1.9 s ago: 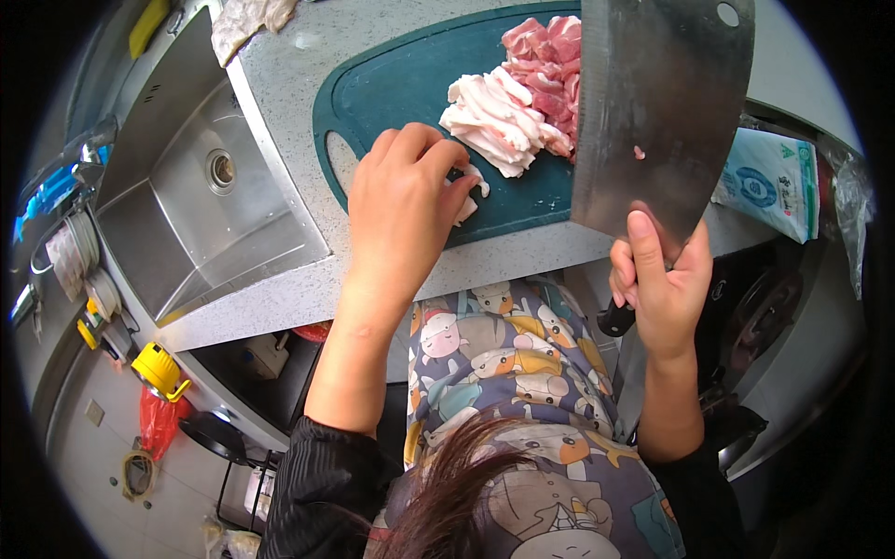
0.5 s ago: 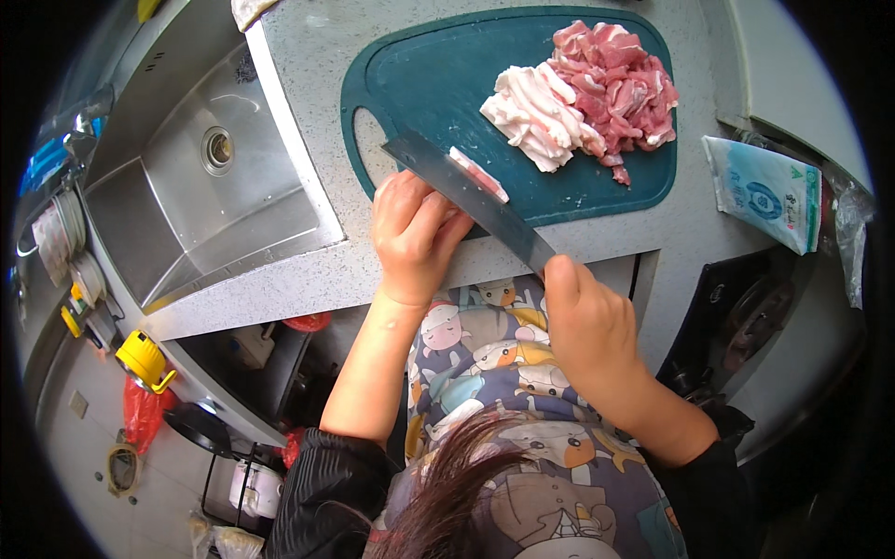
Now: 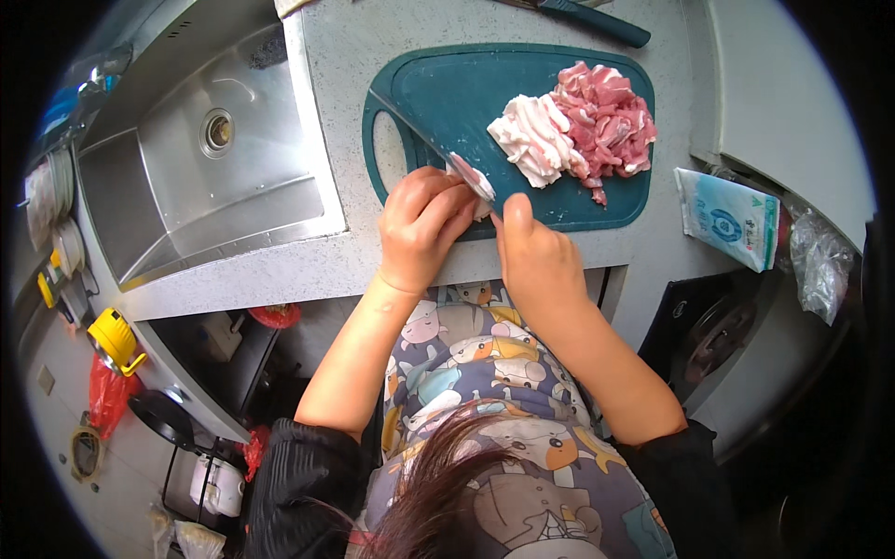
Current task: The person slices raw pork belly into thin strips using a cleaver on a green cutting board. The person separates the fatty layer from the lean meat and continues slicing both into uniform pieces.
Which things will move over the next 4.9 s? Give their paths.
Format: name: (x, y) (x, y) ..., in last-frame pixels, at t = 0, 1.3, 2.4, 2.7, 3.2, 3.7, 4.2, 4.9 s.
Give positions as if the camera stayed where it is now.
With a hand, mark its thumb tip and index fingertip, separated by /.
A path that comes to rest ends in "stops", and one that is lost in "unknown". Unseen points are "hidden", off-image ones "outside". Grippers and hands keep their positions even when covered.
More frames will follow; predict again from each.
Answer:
steel cleaver with black handle: (439, 152) (590, 156) (505, 174) (536, 157) (537, 149) (483, 183) (491, 206) (447, 147)
slab of fatty pork belly: (467, 196) (479, 204) (454, 197) (453, 199) (473, 206) (489, 190) stops
thin strip of pork fat: (473, 176) (496, 176) hidden hidden hidden hidden hidden hidden
left hand: (466, 204)/(465, 192) (491, 142)/(502, 141) (453, 217)/(438, 173) (452, 214)/(435, 180) (486, 200)/(465, 178) (475, 211)/(484, 193) (472, 208)/(474, 196) (477, 204)/(475, 195)
right hand: (516, 240)/(518, 226) (595, 237)/(593, 208) (545, 261)/(557, 262) (557, 245)/(566, 240) (558, 246)/(568, 251) (546, 273)/(551, 268) (539, 274)/(546, 269) (523, 221)/(527, 213)

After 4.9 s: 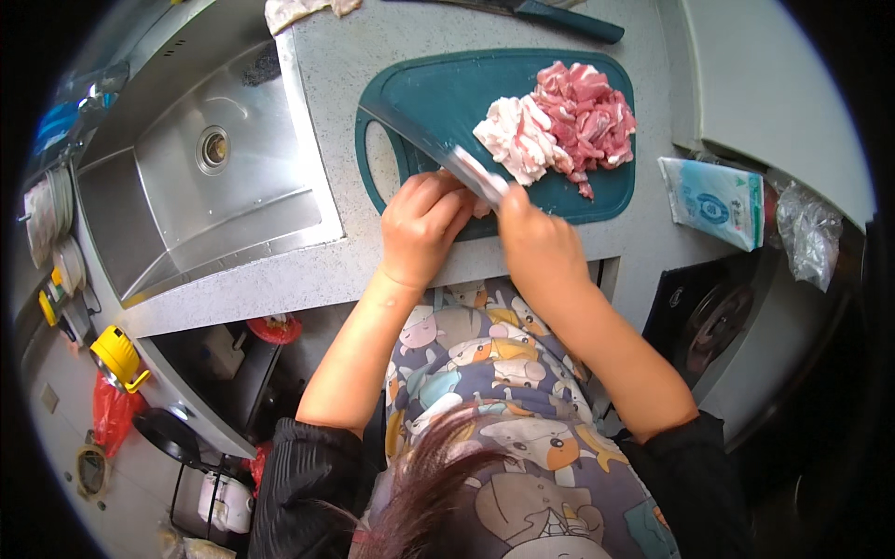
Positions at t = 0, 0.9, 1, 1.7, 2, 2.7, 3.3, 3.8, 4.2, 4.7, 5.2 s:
steel cleaver with black handle: (434, 154) (537, 147) (580, 144) (571, 162) (457, 194) (487, 212) (425, 155) (421, 144) (503, 166) (653, 169) (472, 200)
thin strip of pork fat: (480, 172) (492, 196) (507, 207) hidden hidden hidden hidden hidden hidden hidden hidden
thin strip of pork fat: hidden hidden hidden hidden hidden hidden (464, 173) (431, 141) (455, 134) (493, 124) hidden
left hand: (466, 207)/(464, 198) (501, 192)/(501, 178) (508, 190)/(505, 177) (442, 167)/(440, 147) (453, 214)/(455, 197) (461, 209)/(458, 190) (460, 206)/(461, 189) (454, 199)/(448, 191) (468, 184)/(474, 156) (521, 137)/(508, 110) (453, 214)/(456, 196)
right hand: (512, 221)/(515, 213) (569, 230)/(561, 205) (591, 222)/(585, 201) (584, 250)/(587, 242) (528, 268)/(533, 262) (537, 277)/(545, 273) (499, 225)/(516, 220) (495, 208)/(507, 202) (549, 253)/(537, 221) (639, 234)/(632, 219) (533, 271)/(545, 268)

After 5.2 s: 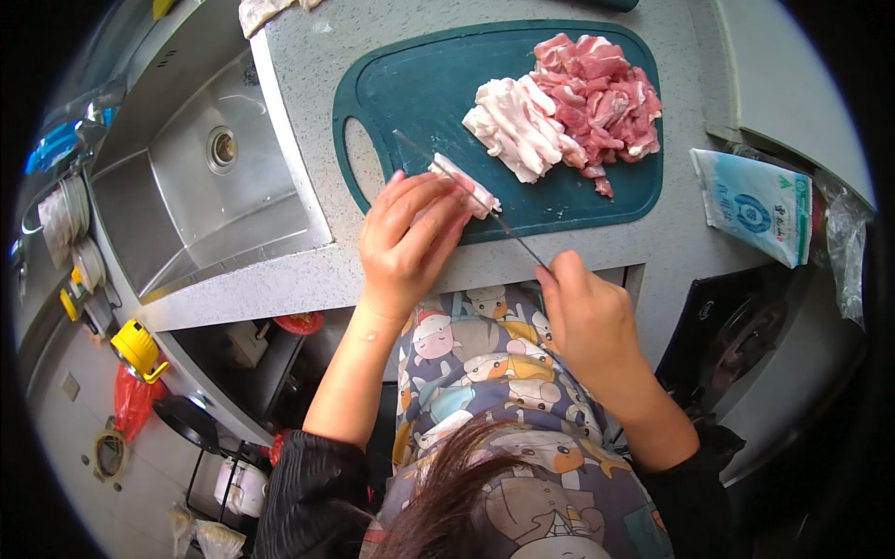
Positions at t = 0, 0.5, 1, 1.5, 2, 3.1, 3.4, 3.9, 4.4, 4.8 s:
steel cleaver with black handle: (475, 200) (471, 206) (480, 204) (414, 154) (419, 142) (650, 145) (479, 205) (471, 204) (420, 161) (414, 160)
thin strip of pork fat: hidden hidden hidden (461, 170) (445, 155) (492, 114) hidden hidden hidden hidden
left hand: (456, 215)/(457, 196) (456, 217)/(456, 199) (461, 212)/(459, 200) (460, 208)/(458, 196) (449, 202)/(435, 182) (478, 123)/(468, 98) (449, 222)/(447, 202) (461, 220)/(459, 205) (461, 215)/(458, 204) (464, 213)/(459, 204)
right hand: (545, 282)/(559, 280) (551, 282)/(554, 276) (541, 261)/(548, 257) (512, 224)/(513, 217) (498, 208)/(514, 201) (630, 241)/(628, 225) (542, 282)/(559, 282) (545, 271)/(548, 268) (521, 234)/(520, 228) (516, 230)/(518, 219)

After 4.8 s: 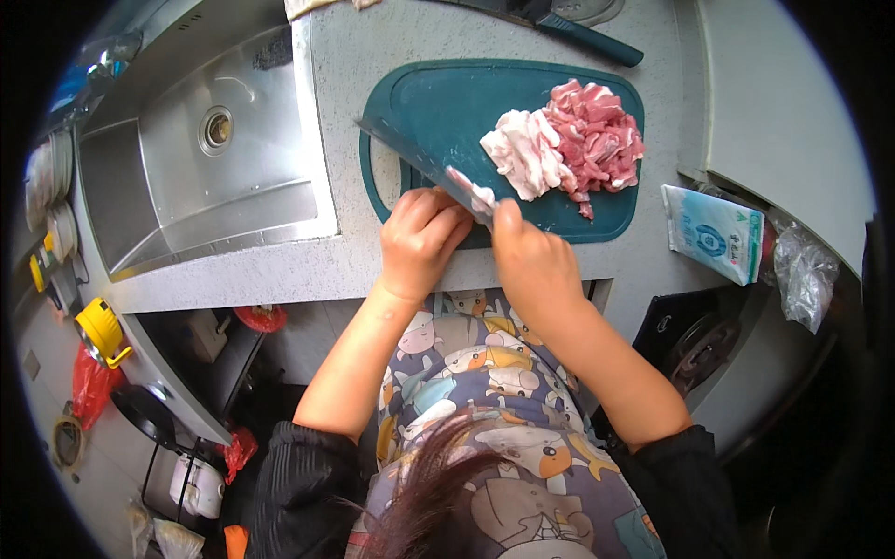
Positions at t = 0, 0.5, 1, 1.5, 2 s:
steel cleaver with black handle: (427, 166) (443, 144) (531, 161) (660, 170) (467, 199)
slab of fatty pork belly: (467, 200) (471, 201) (484, 208) (500, 216) (473, 200)
thin strip of pork fat: (471, 189) (487, 176) (513, 162) (541, 147) hidden
left hand: (464, 220)/(463, 212) (475, 220)/(475, 209) (505, 190)/(510, 172) (538, 152)/(543, 133) (458, 233)/(463, 212)
right hand: (510, 239)/(514, 230) (510, 214)/(518, 212) (558, 246)/(550, 211) (637, 230)/(633, 217) (536, 285)/(539, 274)

